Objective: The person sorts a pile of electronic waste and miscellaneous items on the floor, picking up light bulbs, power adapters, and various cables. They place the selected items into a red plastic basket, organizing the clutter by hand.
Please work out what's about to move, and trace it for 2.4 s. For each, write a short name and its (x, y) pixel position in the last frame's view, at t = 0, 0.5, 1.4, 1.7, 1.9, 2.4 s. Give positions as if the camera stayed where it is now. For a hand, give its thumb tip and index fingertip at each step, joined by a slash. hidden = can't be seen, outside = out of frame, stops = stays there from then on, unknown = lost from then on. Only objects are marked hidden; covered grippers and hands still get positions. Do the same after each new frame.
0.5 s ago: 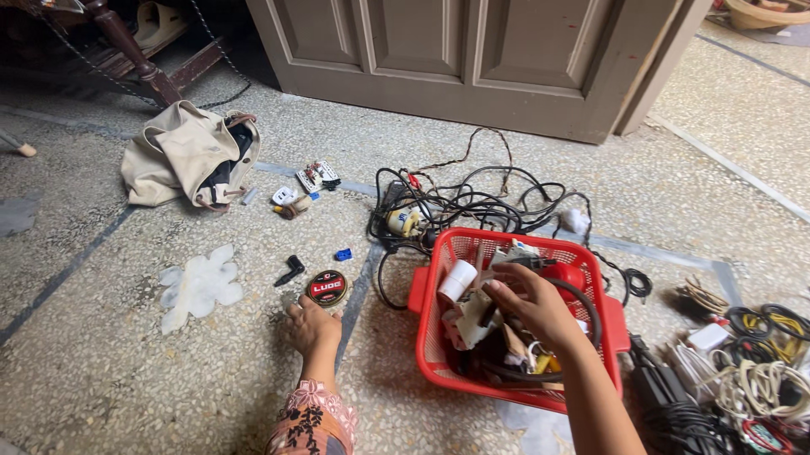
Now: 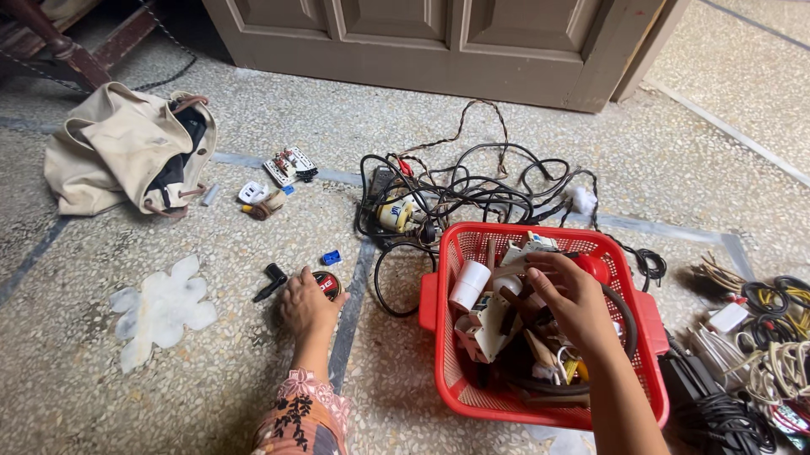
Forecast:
round Ludo tin: (325, 286) (434, 277) (470, 353) (466, 363) (468, 361) (476, 368)
left hand: (347, 296)/(305, 270) (455, 304)/(422, 228) (278, 320)/(276, 293) (282, 315)/(280, 299) (296, 317)/(294, 302) (400, 275)/(409, 251)
right hand: (530, 273)/(528, 259) (493, 271)/(478, 250) (482, 373)/(457, 341) (483, 381)/(459, 337) (480, 383)/(457, 335) (494, 304)/(503, 262)

